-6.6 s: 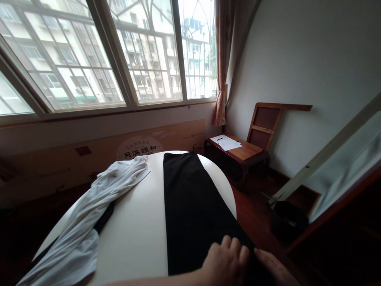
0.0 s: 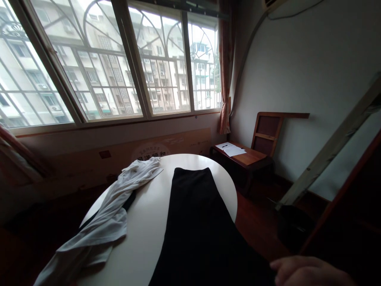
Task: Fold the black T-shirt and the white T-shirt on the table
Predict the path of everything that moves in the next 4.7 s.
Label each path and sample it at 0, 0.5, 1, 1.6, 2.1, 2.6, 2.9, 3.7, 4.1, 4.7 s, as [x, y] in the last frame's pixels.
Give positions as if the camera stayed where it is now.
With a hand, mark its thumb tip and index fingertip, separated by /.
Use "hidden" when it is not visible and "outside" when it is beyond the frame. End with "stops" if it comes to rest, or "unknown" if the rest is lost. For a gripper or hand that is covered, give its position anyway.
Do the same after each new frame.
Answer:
black T-shirt: [200, 218] [197, 207] [196, 195] [195, 198] [199, 197] [199, 200] [198, 199] [195, 194] [196, 195] [199, 193]

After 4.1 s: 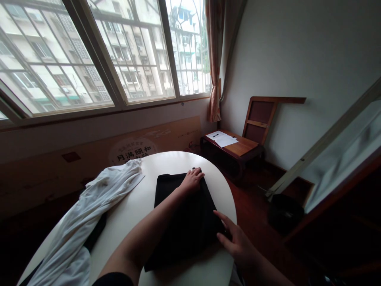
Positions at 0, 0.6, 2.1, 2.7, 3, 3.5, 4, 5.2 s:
black T-shirt: [186, 217] [190, 211] [184, 211] [188, 210] [187, 211] [186, 208] [182, 205] [183, 211]
left hand: [199, 184]/[204, 175] [197, 170]/[191, 165] [218, 264]/[226, 239] [160, 183]/[156, 183] [162, 186]/[161, 185] [158, 178]/[157, 174] [206, 236]/[215, 220] [170, 258]/[175, 227]
right hand: [218, 235]/[213, 211] [220, 222]/[219, 205] [199, 173]/[197, 163] [199, 175]/[196, 165] [196, 171]/[193, 163] [196, 171]/[196, 164] [187, 187]/[180, 181] [212, 239]/[203, 215]

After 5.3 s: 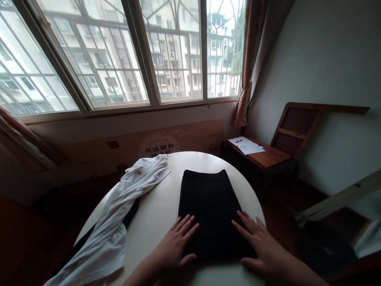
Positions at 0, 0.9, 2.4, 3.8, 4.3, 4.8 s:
black T-shirt: [210, 211] [209, 209] [233, 199] [226, 174] [227, 175] [228, 179]
left hand: [195, 263]/[200, 227] [176, 235]/[181, 229] [198, 182]/[197, 185] [218, 196]/[226, 189] [222, 200]/[228, 195] [235, 225]/[233, 206]
right hand: [243, 262]/[232, 223] [245, 235]/[238, 224] [265, 165]/[256, 161] [238, 163]/[234, 165] [236, 168]/[233, 159] [218, 173]/[216, 164]

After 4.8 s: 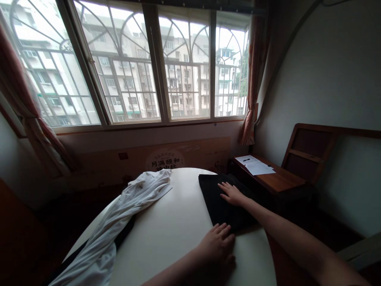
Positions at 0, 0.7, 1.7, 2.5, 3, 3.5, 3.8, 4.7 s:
left hand: [238, 262]/[237, 237] [236, 264]/[236, 238] [168, 218]/[166, 230] [175, 235]/[168, 243] [177, 238]/[170, 244] [177, 236]/[170, 244] [177, 236]/[170, 243] [177, 237]/[171, 246]
right hand: [222, 194]/[220, 183] [218, 182]/[219, 174] unknown

